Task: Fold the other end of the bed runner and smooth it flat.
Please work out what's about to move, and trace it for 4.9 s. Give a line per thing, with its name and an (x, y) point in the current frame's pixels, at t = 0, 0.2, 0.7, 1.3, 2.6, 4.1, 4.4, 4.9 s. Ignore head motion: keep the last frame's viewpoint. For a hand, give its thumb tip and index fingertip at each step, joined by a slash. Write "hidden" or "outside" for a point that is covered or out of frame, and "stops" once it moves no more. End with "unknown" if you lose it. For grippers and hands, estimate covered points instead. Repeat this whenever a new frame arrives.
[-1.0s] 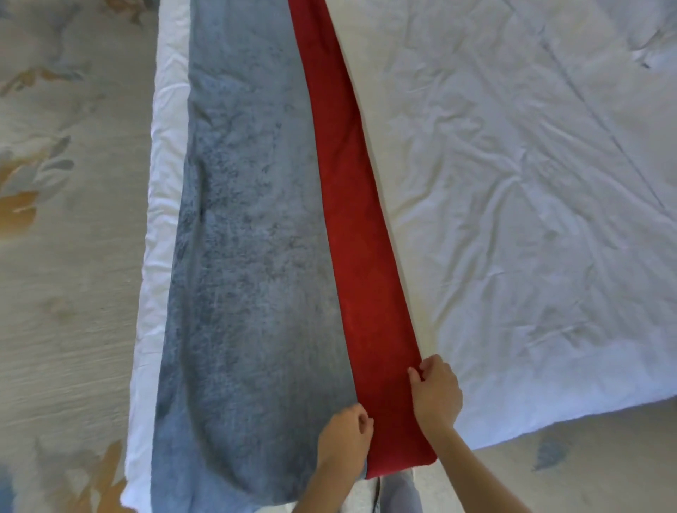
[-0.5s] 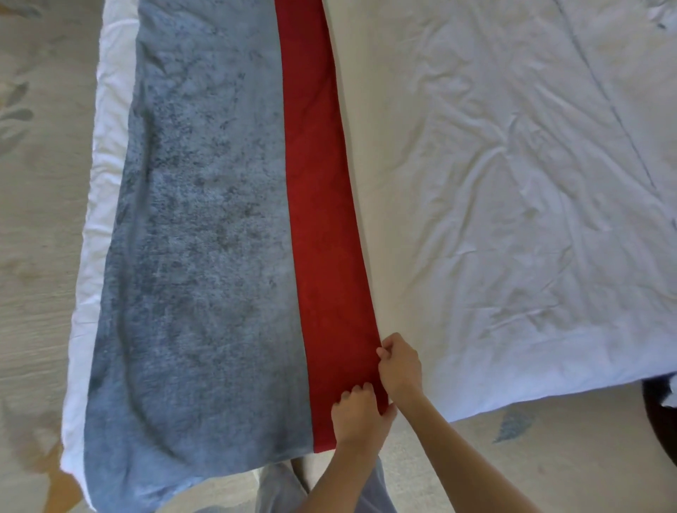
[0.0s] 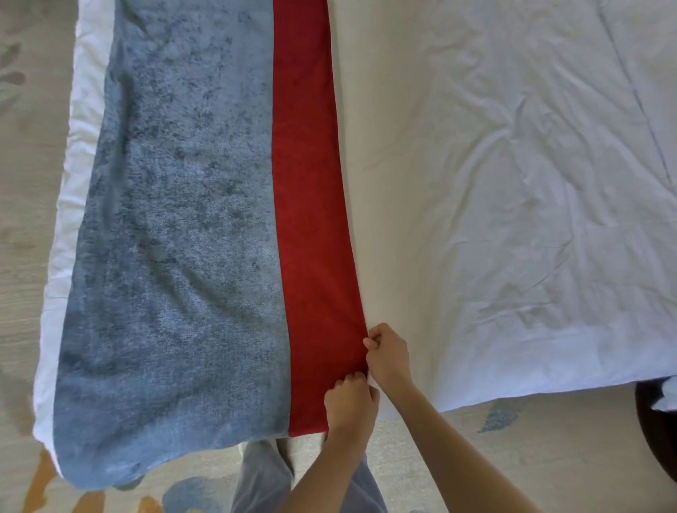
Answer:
blue-gray bed runner with red stripe: (212, 196) (220, 201) (215, 192) (179, 180) (288, 65) stops
left hand: (379, 397)/(372, 401) (380, 378)/(376, 384) (306, 362)/(308, 381) (62, 457)/(51, 445) outside outside outside outside
right hand: (374, 338)/(369, 336) (381, 338)/(375, 335) (346, 322)/(349, 307) (76, 389)/(66, 386) outside outside outside outside

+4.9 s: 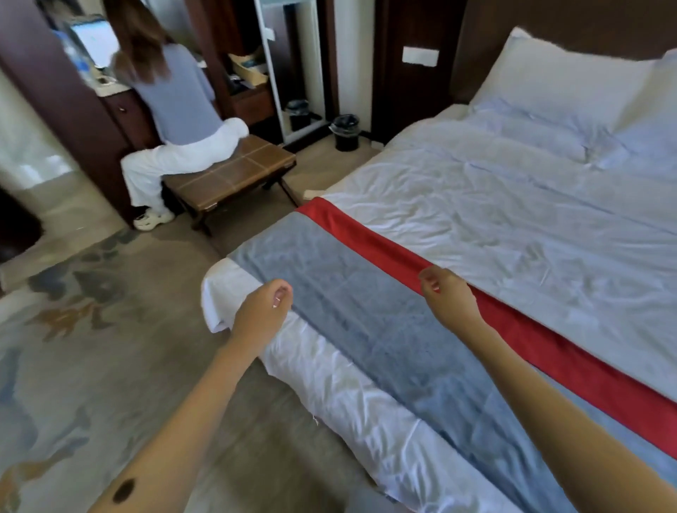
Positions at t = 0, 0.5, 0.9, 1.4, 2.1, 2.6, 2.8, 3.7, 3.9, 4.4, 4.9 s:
blue-gray bed runner with red stripe: (434, 344) (434, 344) (434, 344) (367, 353) (363, 343) (364, 347) (365, 345) (364, 350) (363, 347) (365, 340) (368, 342)
left hand: (289, 289)/(293, 291) (320, 231)/(323, 236) (357, 216)/(358, 222) (369, 232)/(370, 233) (373, 223)/(374, 225) (387, 236)/(386, 235) (389, 232)/(388, 233) (408, 245)/(408, 245) (393, 238)/(392, 235) (358, 216)/(355, 218) (361, 218)/(358, 218)
right hand: (426, 281)/(419, 278) (409, 234)/(406, 236) (408, 233)/(405, 235) (400, 248)/(401, 251) (411, 240)/(407, 244) (403, 244)/(405, 245) (406, 241)/(407, 244) (436, 263)/(431, 262) (420, 254)/(423, 256) (399, 240)/(400, 245) (402, 242)/(404, 246)

